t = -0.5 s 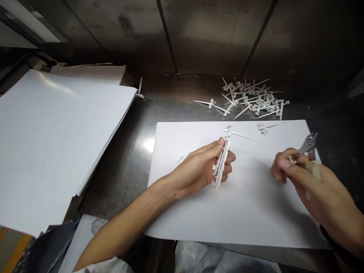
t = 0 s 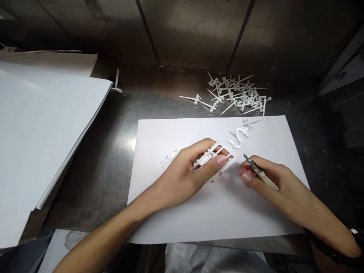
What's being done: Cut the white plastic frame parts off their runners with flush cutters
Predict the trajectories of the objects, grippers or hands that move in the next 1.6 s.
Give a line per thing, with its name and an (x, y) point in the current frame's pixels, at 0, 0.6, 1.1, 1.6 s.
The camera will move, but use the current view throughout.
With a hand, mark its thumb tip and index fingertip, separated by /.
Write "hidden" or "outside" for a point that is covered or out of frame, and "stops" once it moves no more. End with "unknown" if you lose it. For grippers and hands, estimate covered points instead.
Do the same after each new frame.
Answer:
flush cutters with cream handles: (259, 172) (254, 176) (251, 175) (250, 177)
white plastic frame part: (214, 157) (215, 163) (215, 165) (215, 166)
left hand: (231, 162)/(227, 168) (229, 170)/(233, 176) (233, 175)/(236, 179) (234, 172)/(234, 181)
right hand: (242, 171)/(245, 181) (238, 176)/(243, 186) (235, 178)/(237, 185) (234, 180)/(237, 190)

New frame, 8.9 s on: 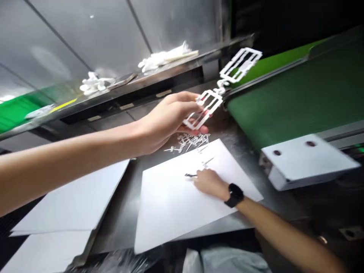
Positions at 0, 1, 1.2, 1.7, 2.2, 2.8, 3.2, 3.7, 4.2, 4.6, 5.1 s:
flush cutters with cream handles: (192, 176) (203, 170) (197, 160) (203, 176) (204, 178) (202, 178) stops
white plastic frame part: (203, 109) (152, 170) (161, 166) (149, 164) (148, 166) (154, 168) (155, 170) (161, 175) (163, 171) stops
white plastic frame part: (241, 65) (147, 142) (159, 136) (141, 143) (140, 142) (147, 140) (155, 138) (168, 140) (164, 141) (166, 144) (168, 144)
left hand: (209, 107)/(210, 103) (155, 168)/(155, 167) (162, 159)/(166, 159) (141, 156)/(154, 152) (139, 158)/(154, 153) (141, 160)/(163, 156) (142, 162)/(167, 160) (148, 165)/(173, 169) (160, 162)/(172, 161) (162, 160)/(174, 163) (164, 161)/(176, 163)
right hand: (191, 184)/(197, 180) (202, 173)/(205, 175) (192, 162)/(199, 168) (198, 178)/(204, 181) (199, 180)/(206, 183) (198, 178)/(204, 182) stops

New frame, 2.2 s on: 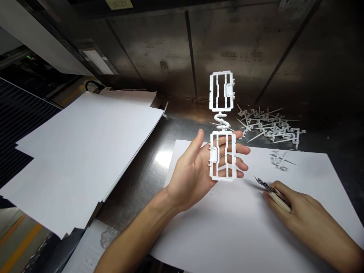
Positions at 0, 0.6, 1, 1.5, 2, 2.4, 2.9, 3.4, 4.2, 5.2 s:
flush cutters with cream handles: (273, 194) (271, 195) (268, 194) (265, 192) (268, 193) (268, 192) (270, 194) (270, 195) (266, 195) (296, 189)
white plastic frame part: (222, 155) (227, 162) (242, 176) (241, 184) (243, 176) (241, 177) (238, 174) (232, 166) (230, 174) (232, 172)
white plastic frame part: (222, 92) (233, 95) (263, 99) (272, 115) (260, 111) (261, 120) (263, 121) (231, 111) (241, 110) (242, 114)
left hand: (204, 128)/(246, 135) (208, 134)/(245, 142) (217, 144)/(265, 160) (220, 152)/(257, 176) (236, 152)/(268, 165) (246, 152)/(262, 166) (244, 153)/(258, 164) (219, 141)/(252, 149) (226, 147)/(250, 165) (240, 149)/(242, 159)
right hand: (267, 195)/(271, 202) (268, 194)/(271, 201) (268, 194)/(271, 202) (267, 195)/(269, 201) (269, 196)/(270, 201) (270, 196)/(272, 201) (271, 198)/(273, 202) (268, 197)/(276, 203) (268, 197)/(271, 203) (276, 184)/(281, 201)

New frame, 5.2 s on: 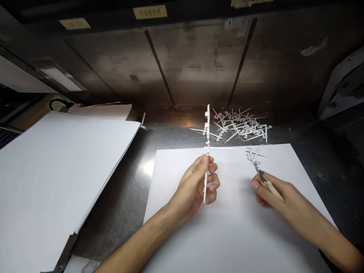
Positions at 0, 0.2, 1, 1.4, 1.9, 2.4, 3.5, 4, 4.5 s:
flush cutters with cream handles: (267, 183) (278, 177) (262, 199) (263, 201) (264, 201) (264, 202) (262, 202) (282, 193) (294, 173)
white plastic frame part: (206, 179) (220, 180) (215, 187) (217, 189) (217, 190) (217, 191) (220, 191) (187, 183) (178, 181)
white plastic frame part: (208, 122) (258, 134) (277, 153) (277, 157) (277, 159) (280, 160) (281, 165) (264, 173) (268, 177)
left hand: (210, 156)/(216, 164) (241, 189)/(225, 173) (239, 183)/(240, 196) (240, 186)/(242, 199) (239, 186)/(240, 199) (236, 188)/(241, 200) (241, 192)/(242, 201) (196, 182)/(186, 183) (240, 197)/(237, 176)
right hand: (251, 181)/(257, 196) (261, 184)/(263, 201) (247, 200)/(260, 214) (246, 203)/(257, 214) (246, 202)/(255, 213) (246, 202)/(259, 215) (247, 201)/(260, 218) (260, 192)/(269, 199) (265, 179)/(268, 180)

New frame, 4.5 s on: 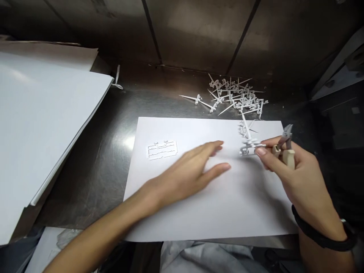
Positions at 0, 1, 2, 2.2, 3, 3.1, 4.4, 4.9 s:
flush cutters with cream handles: (286, 144) (287, 144) (282, 145) (280, 144) (280, 146) (279, 146) (250, 166) (247, 170)
white plastic frame part: (259, 148) (212, 136) (212, 137) (213, 144) (189, 145) (189, 145) (211, 150) (212, 155)
left hand: (229, 167)/(227, 148) (219, 151)/(221, 120) (201, 121)/(224, 125) (214, 132)/(223, 137) (188, 114)/(216, 142) (190, 115)/(216, 141) (228, 152)/(223, 153) (229, 152)/(226, 166)
right hand: (255, 150)/(257, 152) (262, 149)/(263, 167) (256, 152)/(260, 168) (256, 152)/(260, 169) (255, 154)/(261, 170) (254, 154)/(260, 170) (234, 166)/(243, 180) (232, 170)/(242, 183)

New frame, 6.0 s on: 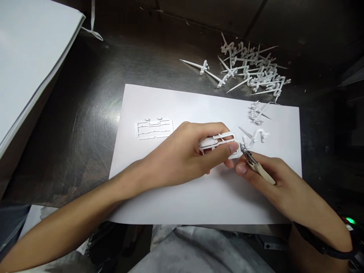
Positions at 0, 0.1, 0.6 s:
right hand: (235, 167)/(239, 176) (235, 164)/(241, 176) (236, 162)/(249, 178)

